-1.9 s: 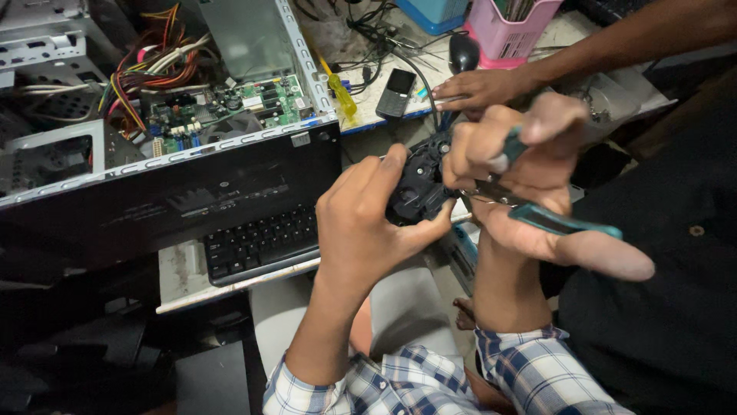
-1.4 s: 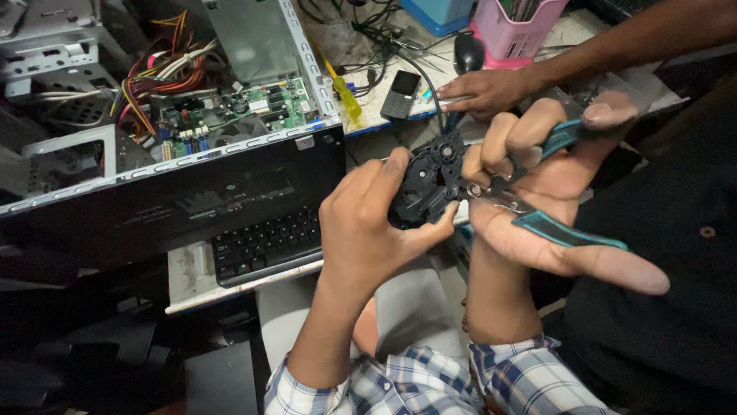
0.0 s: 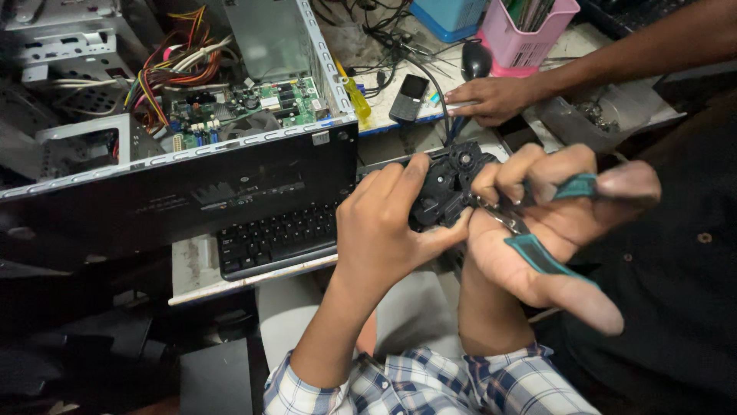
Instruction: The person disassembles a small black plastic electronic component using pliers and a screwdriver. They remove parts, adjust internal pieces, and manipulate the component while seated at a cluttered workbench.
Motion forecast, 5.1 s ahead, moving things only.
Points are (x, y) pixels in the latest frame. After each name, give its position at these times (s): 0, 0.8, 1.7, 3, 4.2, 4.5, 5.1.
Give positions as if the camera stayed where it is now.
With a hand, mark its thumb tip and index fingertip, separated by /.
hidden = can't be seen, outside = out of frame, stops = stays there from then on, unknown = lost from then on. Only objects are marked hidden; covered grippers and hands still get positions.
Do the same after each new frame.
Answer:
teal-handled pliers: (515, 213) (530, 231) (535, 226) (526, 226) (523, 229) (523, 228) (516, 228)
right hand: (599, 327)/(599, 170) (603, 335)/(579, 176) (630, 343)/(603, 195) (618, 335)/(586, 185) (599, 338)/(574, 186) (604, 340)/(578, 189) (588, 338)/(563, 179)

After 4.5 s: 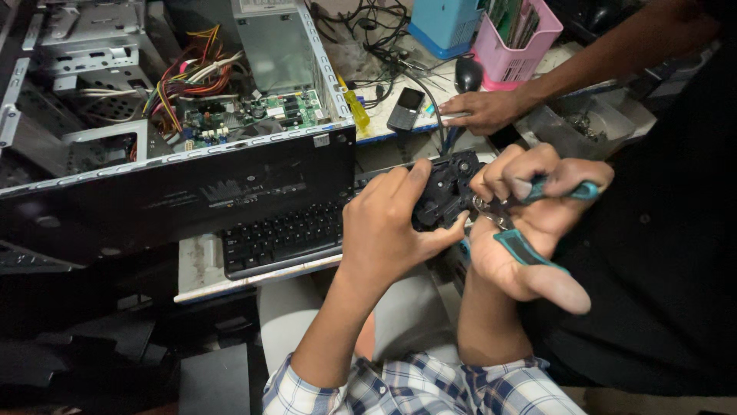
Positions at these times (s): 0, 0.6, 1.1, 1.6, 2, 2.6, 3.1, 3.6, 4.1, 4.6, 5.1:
black plastic toner cartridge: (444, 190) (444, 189) (444, 187) (452, 184) (449, 190) (447, 188) (445, 188) (450, 190) (442, 194) (410, 164) (401, 154)
teal-handled pliers: (504, 214) (498, 216) (498, 214) (532, 221) (515, 212) (508, 212) (504, 210) (536, 205) (523, 184) (477, 161) (436, 175)
left hand: (462, 217)/(428, 162) (461, 215)/(427, 161) (462, 212)/(425, 158) (461, 214)/(425, 161) (465, 217)/(429, 161) (462, 214)/(429, 160) (461, 214)/(428, 162) (460, 217)/(426, 161) (437, 226)/(415, 159) (416, 193)/(390, 128) (418, 164)/(383, 101)
right hand: (575, 309)/(555, 181) (561, 309)/(542, 172) (544, 305)/(533, 178) (677, 352)/(606, 185) (611, 310)/(559, 170) (592, 317)/(549, 170) (577, 305)/(548, 166) (661, 305)/(606, 148) (644, 249)/(589, 111) (482, 165)/(475, 126) (427, 173)/(431, 158)

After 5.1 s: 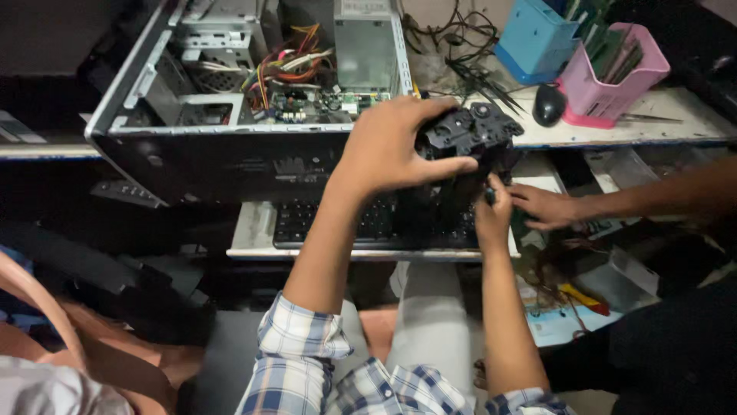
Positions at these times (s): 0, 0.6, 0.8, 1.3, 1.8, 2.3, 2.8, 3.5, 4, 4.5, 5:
black plastic toner cartridge: (455, 156) (452, 157) (453, 158) (456, 153) (459, 148) (462, 143) stops
teal-handled pliers: (489, 194) (485, 190) (488, 187) (491, 183) (493, 183) (482, 181) (481, 183) hidden hidden hidden hidden
metal tweezers: (649, 119) (649, 119) (649, 119) (649, 119) (649, 119) (649, 119) (649, 119) (565, 129) (571, 149) (605, 176) (625, 174)
right hand: (480, 189)/(488, 176) (476, 180)/(472, 177) (475, 180)/(473, 174) (475, 176)/(473, 178) (479, 172)/(470, 177) (493, 192)/(468, 176) (500, 188)/(471, 175) (565, 125)/(565, 112) (555, 140)/(572, 129) (669, 174)/(645, 159) (681, 180)/(644, 163)

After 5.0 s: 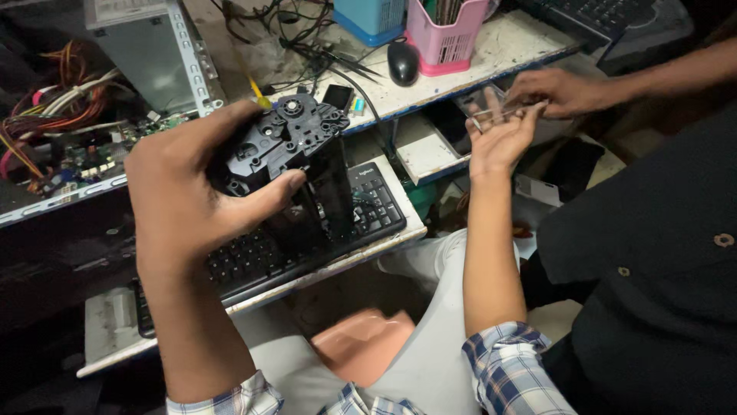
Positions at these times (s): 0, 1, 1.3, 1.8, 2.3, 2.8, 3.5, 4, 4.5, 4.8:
black plastic toner cartridge: (286, 159) (285, 167) (274, 164) (273, 165) (275, 170) (282, 162) (286, 152) (287, 149) (284, 145) (278, 148)
metal tweezers: (497, 114) (489, 147) (410, 139) (409, 123) (537, 84) (512, 113) hidden hidden hidden hidden
left hand: (293, 174)/(252, 104) (300, 190)/(249, 112) (295, 190)/(244, 112) (294, 188)/(245, 114) (294, 185)/(246, 112) (299, 183)/(251, 116) stops
right hand: (541, 109)/(509, 100) (464, 147)/(489, 124) (384, 145)/(425, 123) (382, 117)/(427, 97) (503, 86)/(516, 80) (501, 119)/(507, 110) (459, 107)/(468, 107) (428, 81)/(451, 51) (431, 69)/(441, 40) (441, 94)/(436, 71)

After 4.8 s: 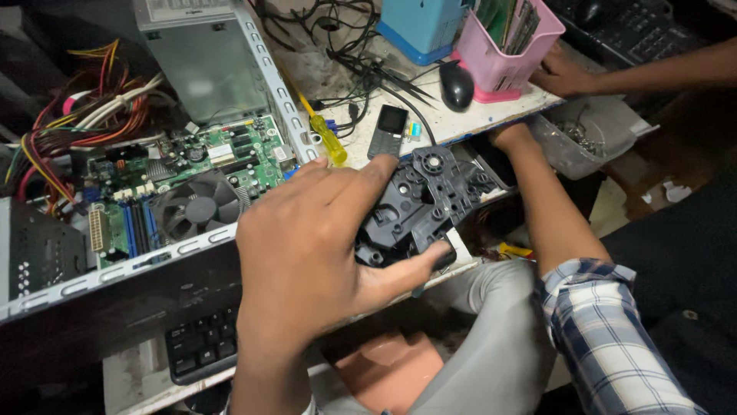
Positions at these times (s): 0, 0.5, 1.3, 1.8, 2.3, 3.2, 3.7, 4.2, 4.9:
black plastic toner cartridge: (417, 205) (425, 211) (434, 217) (426, 225) (434, 251) (431, 255) (433, 259) (429, 250) (433, 251)
thin metal screwdriver shaft: hidden hidden hidden (502, 156) (523, 216) (613, 225) (607, 185) (606, 295) (488, 286)
left hand: (442, 247)/(385, 156) (443, 248)/(395, 163) (453, 260)/(402, 164) (448, 261)/(400, 168) (447, 282)/(413, 183) (440, 287)/(411, 187) (426, 295)/(393, 202) (428, 285)/(395, 178) (435, 289)/(401, 181)
right hand: (475, 112)/(472, 88) (472, 119)/(477, 93) (429, 108)/(434, 89) (514, 178)/(506, 159) (563, 240)/(546, 221) (584, 240)/(565, 222) (566, 201)/(553, 175) outside/(558, 216) (517, 299)/(514, 283)

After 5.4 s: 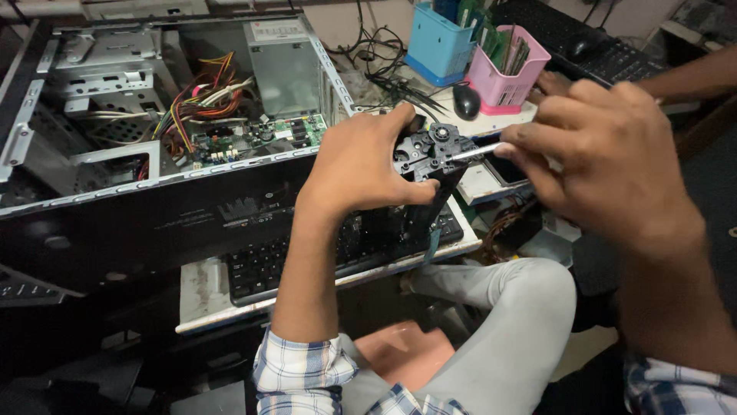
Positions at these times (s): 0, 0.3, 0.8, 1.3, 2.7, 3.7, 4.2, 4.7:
thin metal screwdriver shaft: (489, 149) (476, 148) (470, 151) (471, 152) (454, 155) (442, 165) (455, 157) (453, 152)
left hand: (428, 191)/(407, 127) (427, 191)/(407, 126) (423, 189)/(406, 114) (425, 189)/(406, 116) (420, 200)/(407, 140) stops
right hand: (508, 154)/(520, 139) (508, 148)/(508, 139) (508, 149)/(506, 145) (504, 156)/(503, 146) (473, 156)/(471, 142) (461, 156)/(456, 138) (474, 157)/(475, 136) (464, 154)/(458, 130)

